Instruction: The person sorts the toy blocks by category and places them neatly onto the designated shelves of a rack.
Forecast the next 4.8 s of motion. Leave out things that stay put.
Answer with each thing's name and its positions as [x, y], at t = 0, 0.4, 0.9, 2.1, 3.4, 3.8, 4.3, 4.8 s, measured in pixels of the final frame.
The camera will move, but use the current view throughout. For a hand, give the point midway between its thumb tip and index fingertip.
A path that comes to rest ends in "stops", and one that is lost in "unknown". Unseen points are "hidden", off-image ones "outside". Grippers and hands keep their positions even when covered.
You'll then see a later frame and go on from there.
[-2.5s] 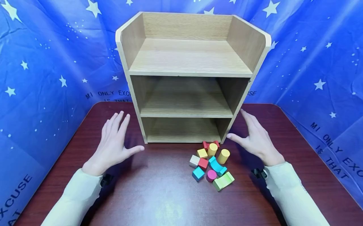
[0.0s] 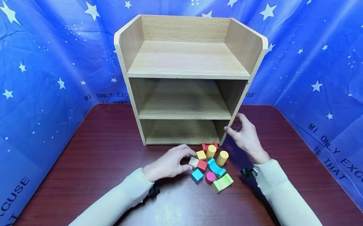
pale wooden cube: [193, 163] [193, 163] [194, 162] [193, 163] [192, 158] [189, 154] [188, 147] [192, 138]
left hand: [197, 162] [196, 161] [198, 164] [197, 165] [196, 159] [193, 155] [191, 148] [196, 139]

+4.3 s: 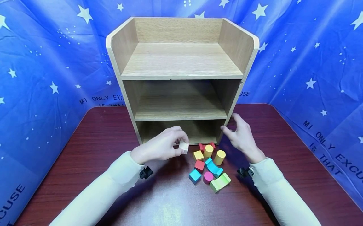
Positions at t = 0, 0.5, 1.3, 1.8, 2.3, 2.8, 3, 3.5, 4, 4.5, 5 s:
pale wooden cube: [184, 148] [187, 139] [204, 118] [212, 103] [218, 86] [219, 71] [217, 68] [213, 66] stops
left hand: [187, 148] [192, 139] [207, 118] [217, 101] [222, 83] [223, 67] [221, 65] [215, 62] [215, 61] [218, 58] [210, 60]

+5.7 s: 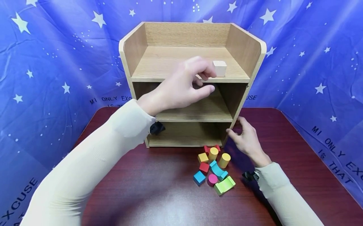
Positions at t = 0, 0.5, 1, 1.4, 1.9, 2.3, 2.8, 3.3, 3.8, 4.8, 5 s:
left hand: [216, 83] [211, 103] [208, 128] [205, 141] [204, 155] [204, 163] [202, 172] [203, 176] [204, 178] [205, 181] [205, 181]

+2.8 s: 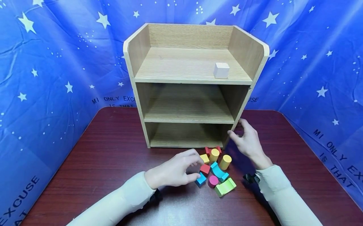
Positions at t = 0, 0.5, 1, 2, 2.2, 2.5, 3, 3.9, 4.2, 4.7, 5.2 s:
left hand: [204, 173] [204, 177] [205, 179] [206, 182] [206, 182] [206, 182] [206, 182] [204, 181] [204, 181] [204, 181] [203, 178]

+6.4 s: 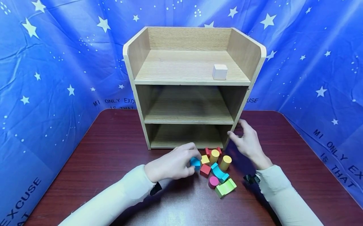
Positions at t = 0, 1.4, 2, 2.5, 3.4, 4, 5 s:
blue cube: [195, 164] [195, 138] [194, 125] [193, 111] [196, 95] [200, 76] [197, 71]
left hand: [200, 165] [200, 139] [199, 125] [198, 110] [202, 94] [205, 73] [201, 68]

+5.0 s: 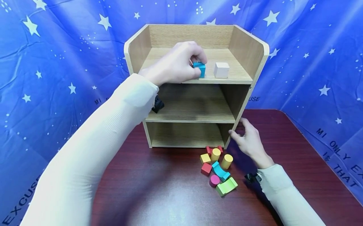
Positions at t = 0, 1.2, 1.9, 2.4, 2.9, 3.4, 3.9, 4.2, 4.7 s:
left hand: [203, 67] [199, 66] [198, 75] [202, 97] [203, 120] [203, 137] [205, 151] [207, 158] [210, 167]

